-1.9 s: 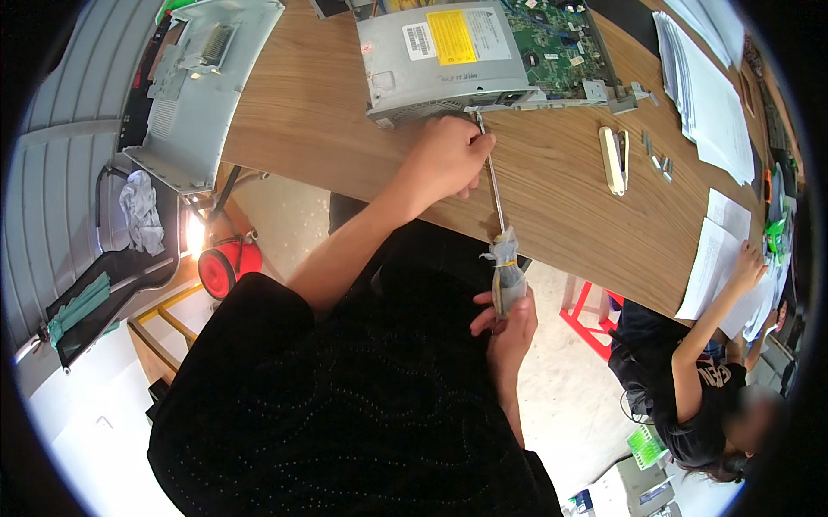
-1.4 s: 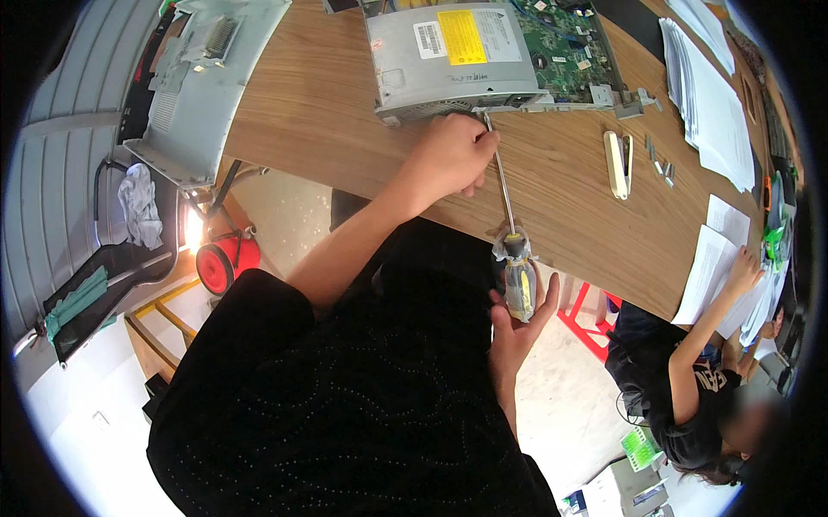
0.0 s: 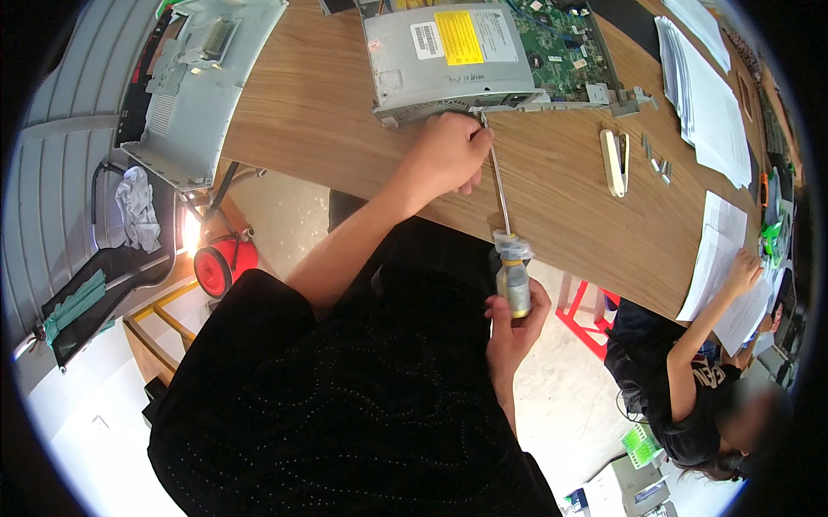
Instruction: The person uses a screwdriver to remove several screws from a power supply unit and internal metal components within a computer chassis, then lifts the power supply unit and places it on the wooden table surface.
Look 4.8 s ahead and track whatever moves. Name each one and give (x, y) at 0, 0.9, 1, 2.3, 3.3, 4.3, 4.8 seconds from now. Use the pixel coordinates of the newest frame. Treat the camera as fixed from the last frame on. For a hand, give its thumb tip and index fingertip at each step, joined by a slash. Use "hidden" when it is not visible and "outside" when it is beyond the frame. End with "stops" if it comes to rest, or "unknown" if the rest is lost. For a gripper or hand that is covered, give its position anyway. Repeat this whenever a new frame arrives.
long screwdriver with plastic-wrapped handle: (510, 243) (509, 242) (510, 246) (511, 250) (369, 204) (336, 204) (296, 219)
left hand: (493, 133)/(481, 161) (498, 138)/(477, 158) (498, 139)/(477, 159) (500, 144)/(479, 156) (354, 144)/(376, 159) (340, 179)/(358, 199) (287, 194)/(309, 205)
right hand: (491, 301)/(525, 278) (517, 307)/(523, 275) (514, 306)/(523, 276) (498, 307)/(511, 305) (485, 125)/(495, 126) (325, 53)/(328, 49) (262, 25)/(270, 16)

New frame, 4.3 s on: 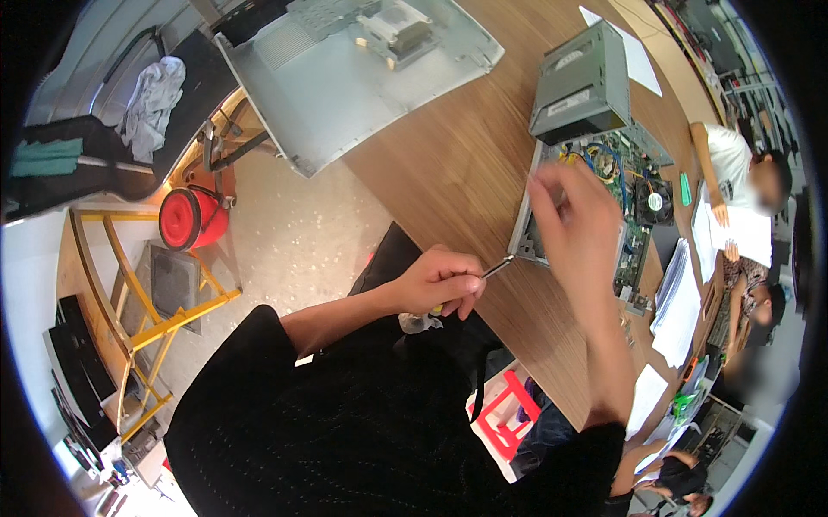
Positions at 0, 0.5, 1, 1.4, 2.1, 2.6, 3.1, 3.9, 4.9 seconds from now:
long screwdriver with plastic-wrapped handle: (453, 292) (401, 279) (490, 351) (508, 362) (511, 357) stops
left hand: (476, 280)/(470, 297) (412, 256)/(419, 274) (511, 289)/(513, 297) (529, 314)/(510, 312) (544, 299)/(524, 298) (543, 299)/(525, 297) (548, 301)/(529, 293) (547, 288)/(524, 288) (506, 364)/(516, 365)
right hand: (539, 187)/(541, 185) (474, 80)/(480, 75) (482, 392)/(473, 373) (495, 393)/(486, 382) (498, 390)/(489, 377) (498, 389)/(488, 376) (515, 390)/(488, 377) (505, 398)/(499, 377) (515, 409)/(522, 386)

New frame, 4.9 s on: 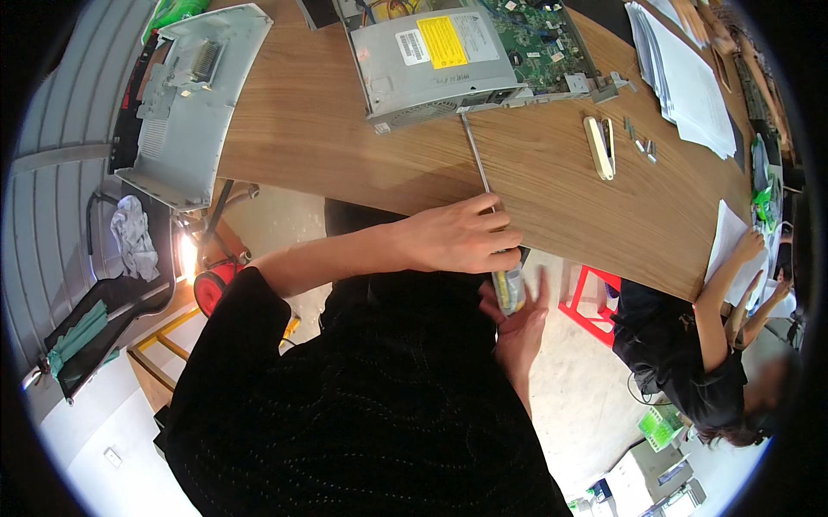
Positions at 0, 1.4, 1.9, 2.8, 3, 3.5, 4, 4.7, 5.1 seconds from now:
long screwdriver with plastic-wrapped handle: (499, 235) (500, 238) (499, 234) (492, 249) (492, 238) (500, 233) (505, 232) (524, 265) (534, 237)
left hand: (490, 250)/(502, 246) (491, 261)/(514, 255) (489, 252)/(506, 250) (483, 245)/(504, 236) (489, 255)/(518, 247) (498, 249)/(513, 247) (498, 256)/(517, 252) (455, 157)/(462, 150) (235, 51)/(233, 47)
right hand: (530, 299)/(539, 265) (496, 288)/(533, 263) (517, 288)/(530, 260) (525, 294)/(513, 263) (507, 292)/(511, 272) (507, 286)/(513, 262) (503, 286)/(521, 261) (544, 318)/(549, 286) (555, 296)/(556, 260)

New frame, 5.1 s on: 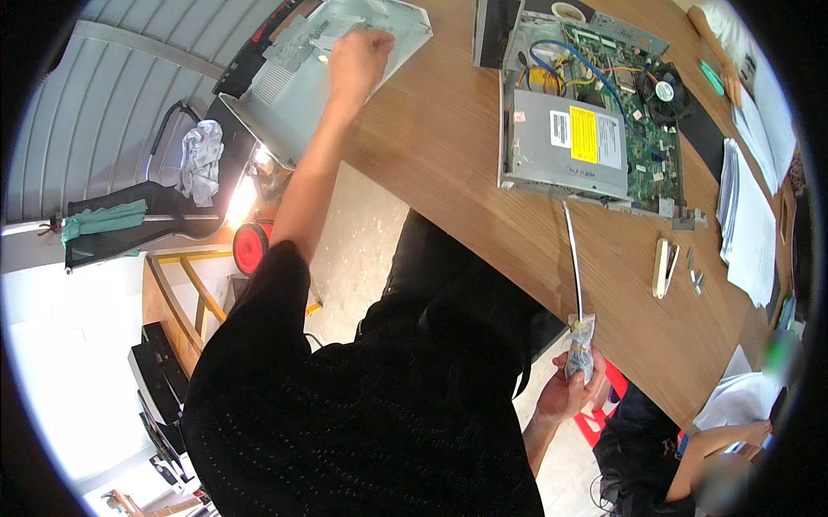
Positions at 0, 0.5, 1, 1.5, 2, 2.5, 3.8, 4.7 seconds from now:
long screwdriver with plastic-wrapped handle: (581, 323) (504, 308) (499, 303) (500, 297) (501, 296) (501, 296) (506, 290) (498, 280)
left hand: (389, 45)/(388, 39) (435, 133)/(432, 121) (503, 242)/(496, 239) (515, 242)/(503, 239) (515, 241)/(504, 239) (515, 241)/(503, 239) (511, 296)/(512, 295) (502, 291)/(512, 289)
right hand: (579, 379)/(590, 349) (506, 355)/(520, 333) (493, 351)/(498, 332) (496, 345)/(500, 326) (495, 342)/(499, 323) (496, 343)/(500, 323) (489, 330)/(514, 314) (474, 333)/(509, 310)

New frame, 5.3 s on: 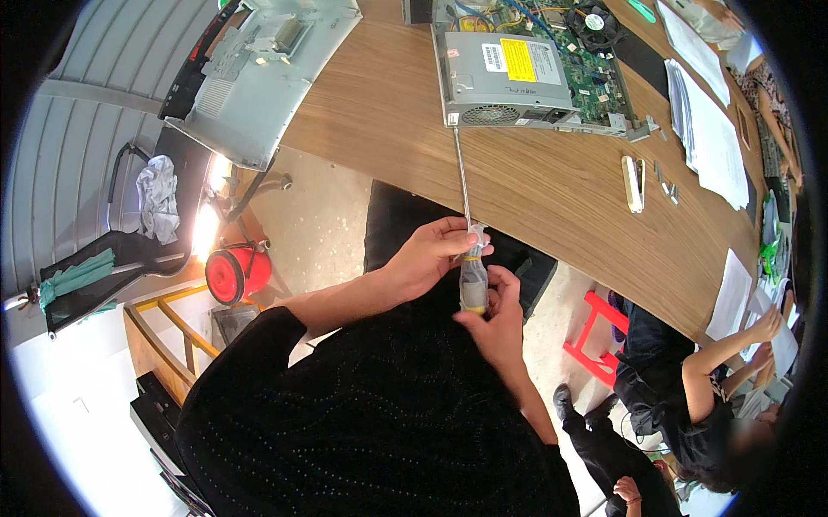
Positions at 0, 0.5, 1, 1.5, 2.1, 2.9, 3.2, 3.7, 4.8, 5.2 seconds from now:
long screwdriver with plastic-wrapped handle: (471, 235) (472, 240) (474, 237) (474, 235) (476, 238) (488, 241) (517, 260) (535, 250) (618, 205) (637, 191)
left hand: (472, 233)/(477, 228) (470, 232)/(477, 226) (472, 238)/(479, 231) (472, 240)/(478, 232) (471, 237)/(483, 236) (477, 237)/(484, 241) (442, 169)/(450, 158) (431, 144)/(434, 137) (308, 46)/(309, 45) (373, 60)/(366, 38)
right hand: (463, 299)/(481, 271) (470, 304)/(479, 273) (472, 301)/(474, 279) (470, 297)/(486, 268) (494, 287)/(477, 275) (484, 295)/(501, 272) (520, 309)/(530, 290) (543, 300)/(545, 281) (572, 249)/(591, 225) (582, 218)/(601, 191)

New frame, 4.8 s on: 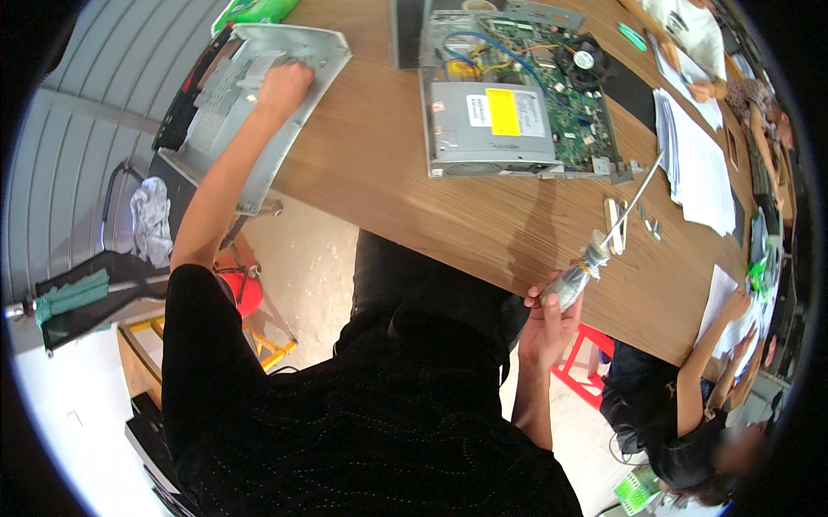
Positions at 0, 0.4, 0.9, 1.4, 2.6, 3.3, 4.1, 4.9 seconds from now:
long screwdriver with plastic-wrapped handle: (599, 248) (617, 237) (586, 126) (630, 119) (573, 108) (657, 136) (706, 197) (549, 87)
grey power supply with yellow label: (492, 125) (492, 125) (488, 125) (498, 130) (490, 128) (489, 135) (503, 160) (503, 171)
left hand: (298, 80)/(300, 80) (361, 105)/(355, 79) (442, 124)/(439, 104) (519, 145)/(536, 97) (493, 162)/(537, 118) (455, 177)/(494, 106) (501, 191)/(505, 131) (435, 170)/(434, 158)
right hand: (552, 293)/(571, 267) (561, 265)/(582, 238) (551, 168)/(562, 140) (585, 145)/(603, 134) (553, 134)/(578, 121) (622, 148)/(642, 146) (653, 181)/(662, 182) (521, 148)/(530, 130)

